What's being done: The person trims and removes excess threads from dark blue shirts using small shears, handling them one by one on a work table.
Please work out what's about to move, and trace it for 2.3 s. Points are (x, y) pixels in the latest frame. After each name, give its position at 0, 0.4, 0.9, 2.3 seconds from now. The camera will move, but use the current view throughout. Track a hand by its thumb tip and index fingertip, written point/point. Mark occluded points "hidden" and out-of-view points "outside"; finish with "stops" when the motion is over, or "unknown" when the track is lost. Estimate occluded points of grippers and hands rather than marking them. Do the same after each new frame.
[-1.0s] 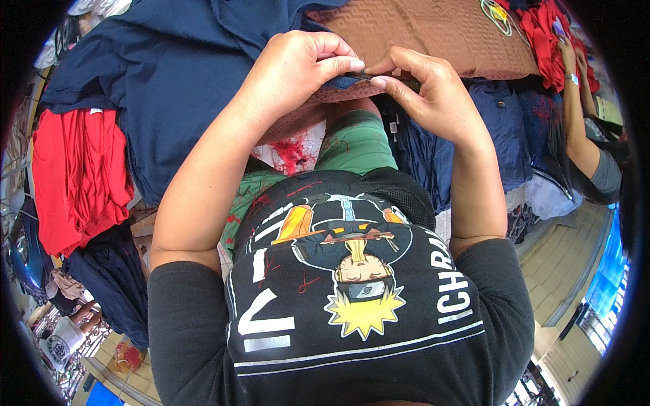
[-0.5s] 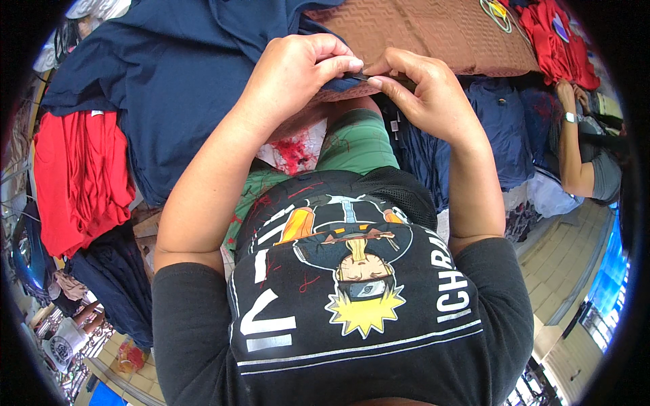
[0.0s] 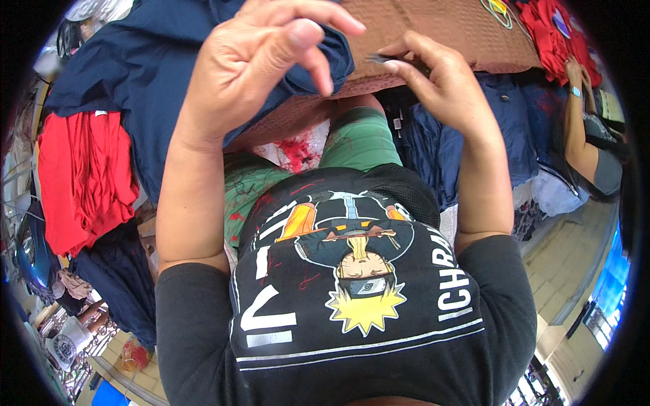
dark blue shirt: (162, 71) (192, 81) (199, 19) (256, 31)
small thread shears: (391, 60) outside outside (468, 27)
left hand: (320, 49)/(341, 41) (330, 86)/(332, 59) (303, 3)/outside (192, 71)/(186, 51)
right hand: (388, 67)/(391, 56) outside outside (439, 37)/(439, 26)

